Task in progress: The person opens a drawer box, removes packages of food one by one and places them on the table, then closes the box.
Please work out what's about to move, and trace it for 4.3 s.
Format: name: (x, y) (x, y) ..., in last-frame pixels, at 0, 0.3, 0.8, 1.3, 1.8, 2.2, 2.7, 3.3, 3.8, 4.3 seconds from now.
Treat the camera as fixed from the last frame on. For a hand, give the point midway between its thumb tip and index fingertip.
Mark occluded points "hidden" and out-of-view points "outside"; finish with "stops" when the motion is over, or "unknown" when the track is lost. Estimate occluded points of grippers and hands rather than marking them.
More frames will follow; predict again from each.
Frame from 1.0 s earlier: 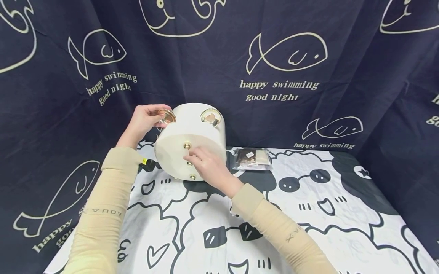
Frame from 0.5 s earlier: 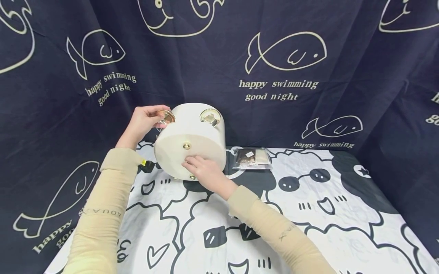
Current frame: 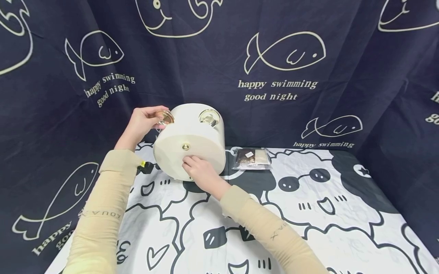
cream drawer with gold knob: (189, 163) (189, 163) (189, 163) (189, 164) (189, 165) (189, 166) (189, 166) (189, 167) (189, 169) (188, 173)
right hand: (189, 166) (189, 166) (189, 166) (189, 168) (190, 170) (189, 172) (188, 172) (189, 172) (189, 178) (188, 183)

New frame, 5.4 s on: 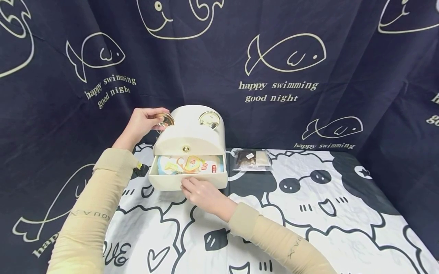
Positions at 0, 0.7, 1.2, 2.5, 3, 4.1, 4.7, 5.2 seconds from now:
right hand: (188, 186) (186, 193) (184, 196) (184, 179) (196, 176) (194, 174) (188, 171) (187, 172)

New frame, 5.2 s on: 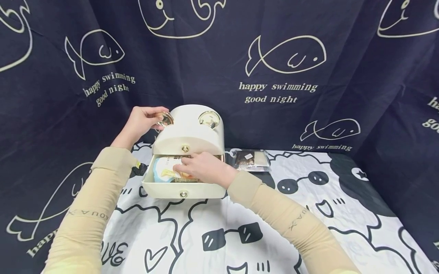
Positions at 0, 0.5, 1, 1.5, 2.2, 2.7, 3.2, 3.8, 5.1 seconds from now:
light blue and white snack packet: (184, 170) (184, 169) (184, 169) (183, 168) (181, 166) (179, 164) (179, 161) (203, 154) (253, 142)
right hand: (185, 171) (185, 168) (187, 166) (191, 164) (193, 159) (193, 156) (199, 151) (221, 143) (273, 134)

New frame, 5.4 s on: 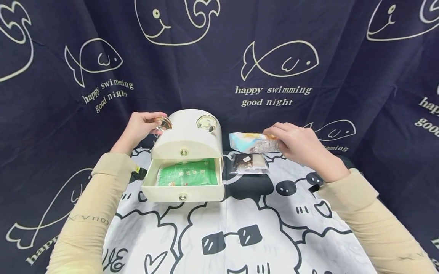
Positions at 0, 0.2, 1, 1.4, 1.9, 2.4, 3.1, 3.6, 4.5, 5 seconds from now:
light blue and white snack packet: (257, 142) (264, 142) (282, 142) (288, 145) (292, 149) (297, 155) (296, 158) (296, 160) stops
right hand: (279, 136) (285, 137) (302, 140) (306, 145) (309, 150) (311, 157) (303, 160) (300, 160) (301, 159) (300, 163)

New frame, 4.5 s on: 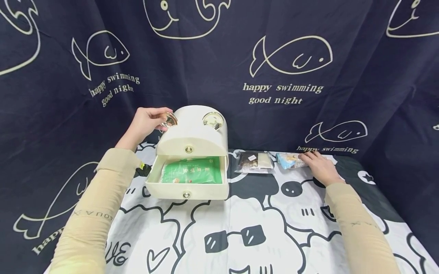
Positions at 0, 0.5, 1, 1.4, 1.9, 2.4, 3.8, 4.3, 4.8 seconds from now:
right hand: (309, 160) (307, 164) (308, 169) (309, 172) (310, 172) (310, 170) (298, 172) (293, 172) (284, 172)

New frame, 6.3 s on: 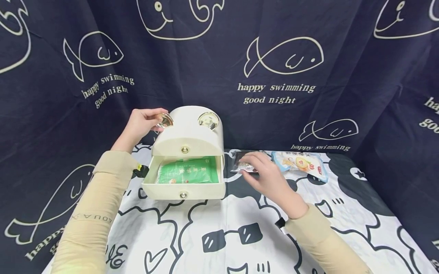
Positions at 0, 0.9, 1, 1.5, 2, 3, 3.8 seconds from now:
right hand: (245, 167) (219, 171) (216, 171) (207, 175) (204, 177) (193, 180) (186, 179)

